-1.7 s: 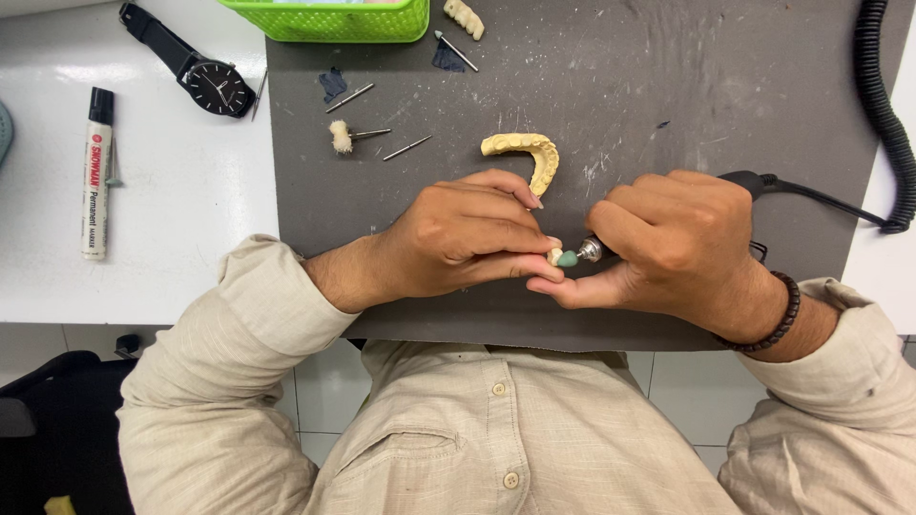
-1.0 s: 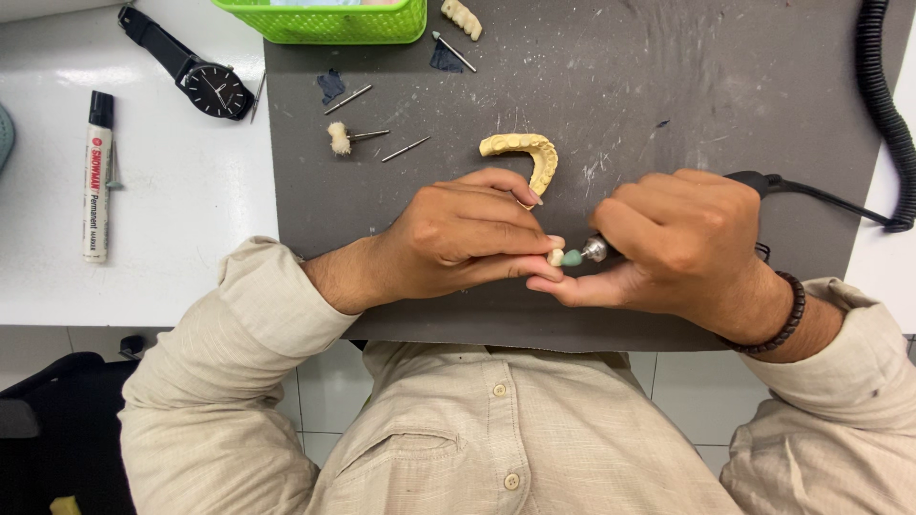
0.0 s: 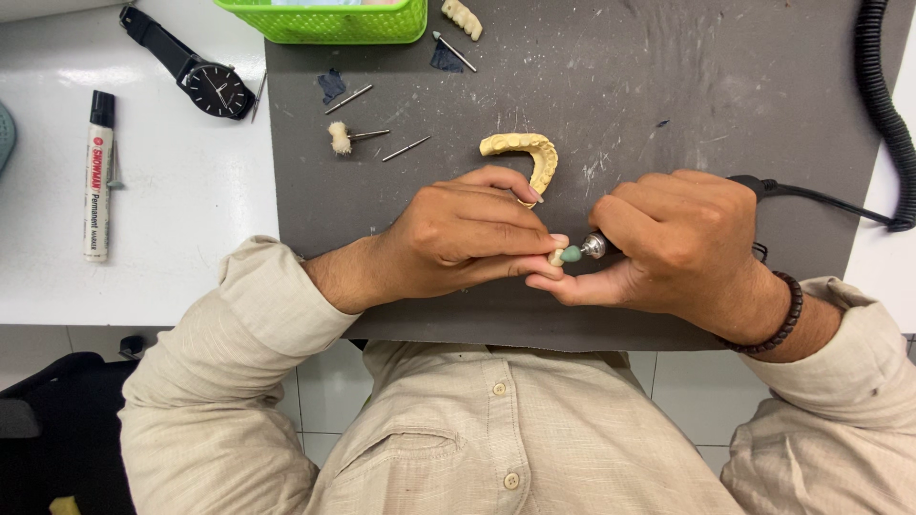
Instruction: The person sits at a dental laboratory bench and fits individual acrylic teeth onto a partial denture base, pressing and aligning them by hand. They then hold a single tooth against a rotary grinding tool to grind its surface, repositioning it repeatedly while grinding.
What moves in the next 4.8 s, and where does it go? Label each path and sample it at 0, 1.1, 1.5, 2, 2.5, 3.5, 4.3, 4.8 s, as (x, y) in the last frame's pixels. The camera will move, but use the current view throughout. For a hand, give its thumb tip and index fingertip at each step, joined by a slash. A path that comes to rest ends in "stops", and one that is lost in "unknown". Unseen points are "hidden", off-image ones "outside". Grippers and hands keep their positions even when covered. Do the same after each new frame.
black rotary grinding handpiece with green tip: (595, 246) (633, 305) (630, 304) (592, 258) (587, 260) stops
left hand: (544, 270)/(554, 245) (549, 267)/(561, 245) (545, 258)/(565, 248) (542, 276)/(552, 271) stops
right hand: (535, 276)/(635, 248) (572, 251)/(574, 237) (559, 260)/(580, 244) (536, 274)/(641, 252) (540, 277)/(637, 259) stops

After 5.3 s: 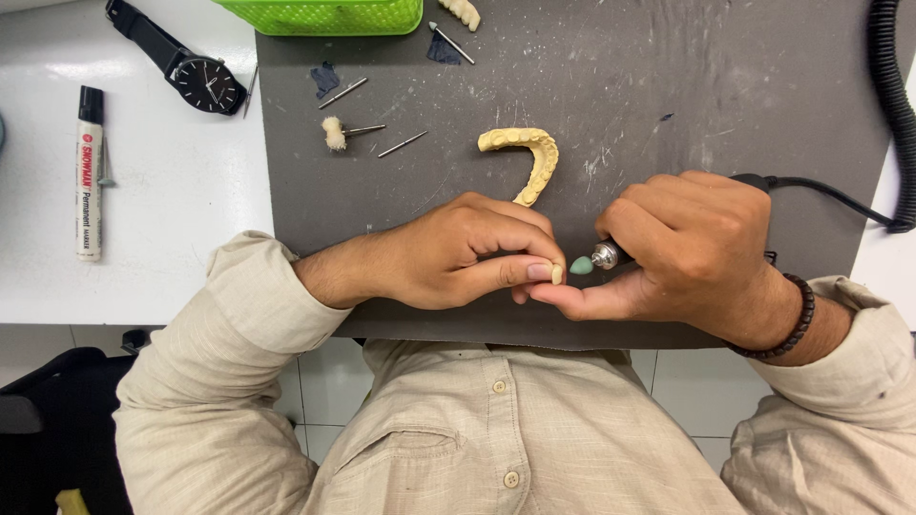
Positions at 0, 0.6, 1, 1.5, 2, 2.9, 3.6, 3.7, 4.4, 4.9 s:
black rotary grinding handpiece with green tip: (607, 255) (587, 259) (585, 264) (587, 261) (582, 266) (587, 270) (585, 262) (586, 262) (598, 249) (584, 262)
left hand: (546, 273)/(553, 286) (544, 271)/(543, 277) (544, 271)/(543, 278) (538, 274)/(541, 274) (541, 272)/(540, 272) (544, 274)/(549, 278) (544, 270)/(543, 277) (545, 270)/(545, 277) (543, 268)/(543, 282) (543, 267)/(536, 279)
right hand: (537, 292)/(641, 249) (539, 280)/(636, 258) (539, 277)/(635, 259) (539, 279)/(641, 256) (541, 273)/(636, 259) (537, 279)/(637, 260) (541, 274)/(637, 259) (542, 277)/(635, 259) (539, 289)/(640, 248) (535, 283)/(637, 259)

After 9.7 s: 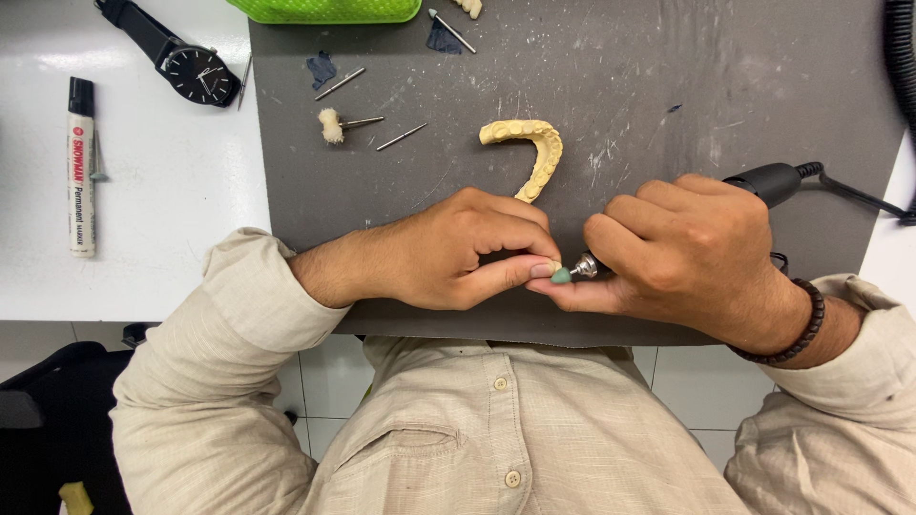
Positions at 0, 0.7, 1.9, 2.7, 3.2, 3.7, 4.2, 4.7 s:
small ivory acrylic tooth: (555, 267) (557, 267) (556, 272) (560, 271) (559, 288) (558, 291) (557, 289) (556, 283)
black rotary grinding handpiece with green tip: (587, 266) (589, 266) (591, 254) (629, 272) (645, 288) (651, 295) (590, 273) (586, 277)
left hand: (543, 273)/(544, 274) (543, 272)/(542, 277) (541, 272)/(541, 274) (544, 273)/(566, 270) (540, 289)/(570, 287) (538, 292)/(568, 282) (542, 287)/(550, 289) (541, 283)/(545, 290)
right hand: (542, 276)/(638, 256) (542, 281)/(642, 260) (542, 280)/(644, 254) (560, 278)/(651, 249) (561, 295)/(649, 259) (558, 303)/(655, 266) (537, 300)/(641, 269) (536, 302)/(641, 273)

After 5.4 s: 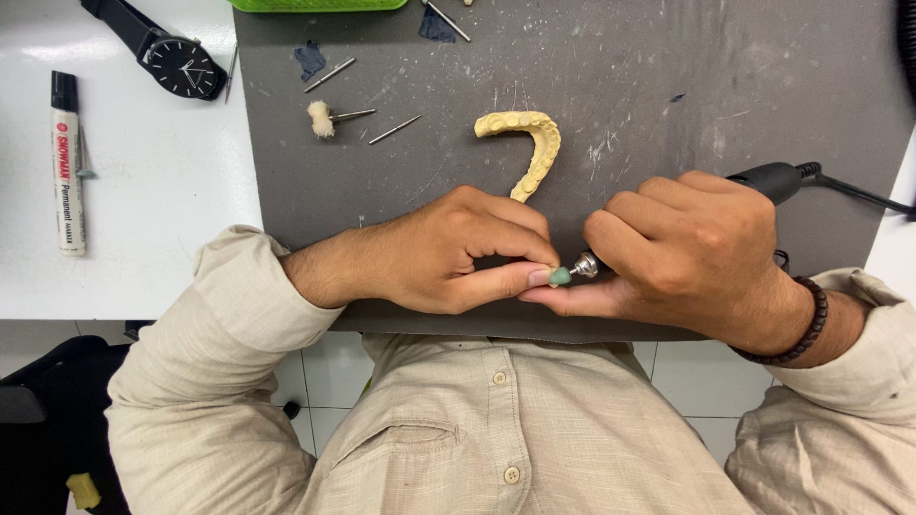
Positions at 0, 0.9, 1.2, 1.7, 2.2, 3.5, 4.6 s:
small ivory acrylic tooth: (554, 279) (555, 207) (554, 210) (559, 219) (558, 216) (561, 222) (564, 231)
black rotary grinding handpiece with green tip: (585, 266) (617, 249) (614, 254) (601, 208) (593, 211) (596, 222) (647, 221)
left hand: (539, 275)/(545, 279) (540, 223)/(559, 191) (541, 229)/(561, 193) (546, 241)/(562, 205) (544, 239)/(560, 205) (545, 239)/(562, 210) (551, 242)/(578, 215)
right hand: (537, 291)/(639, 263) (576, 209)/(568, 189) (567, 220)/(572, 198) (542, 244)/(640, 206) (539, 247)/(634, 210) (545, 245)/(640, 217) (562, 237)/(660, 206)

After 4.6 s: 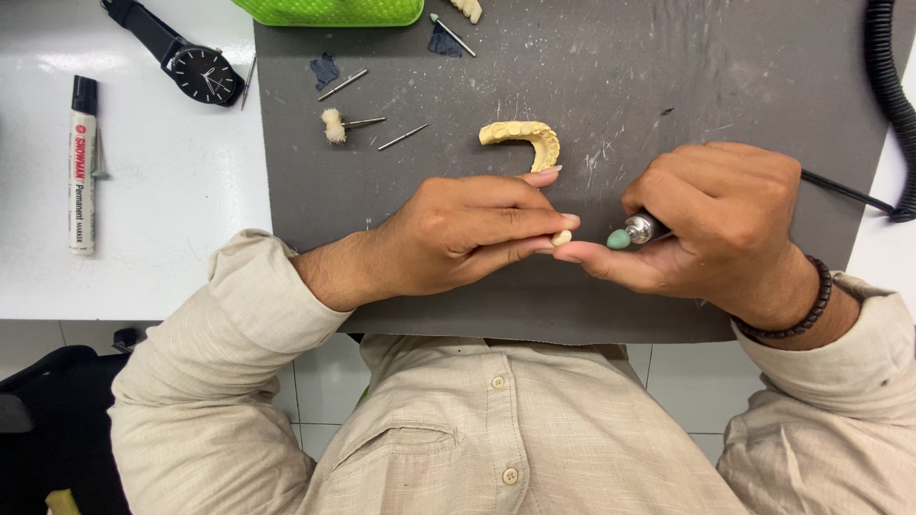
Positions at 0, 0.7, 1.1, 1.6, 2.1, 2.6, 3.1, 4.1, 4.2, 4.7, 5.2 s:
small ivory acrylic tooth: (563, 237) (562, 237) (562, 243) (563, 247) (563, 233) (555, 233) (558, 232) (569, 267) (568, 261) (566, 260) (556, 235)
black rotary grinding handpiece with green tip: (641, 229) (599, 239) (598, 244) (599, 243) (643, 226) (650, 239) (627, 281) (608, 247) (607, 256) (607, 236) (623, 267)
left hand: (550, 249)/(576, 222) (549, 251)/(564, 222) (550, 255)/(568, 229) (546, 259)/(567, 230) (550, 247)/(573, 219) (545, 247)/(555, 218) (547, 243)/(561, 215) (556, 280)/(574, 248) (556, 280)/(572, 245) (558, 274)/(571, 241) (554, 250)/(552, 226)
right hand: (560, 244)/(653, 215) (543, 256)/(640, 232) (541, 262)/(635, 236) (541, 264)/(638, 242) (562, 257)/(647, 213) (575, 225)/(625, 201) (564, 243)/(587, 224) (536, 284)/(641, 245) (537, 281)/(640, 248) (541, 279)/(636, 234) (560, 251)/(573, 220)

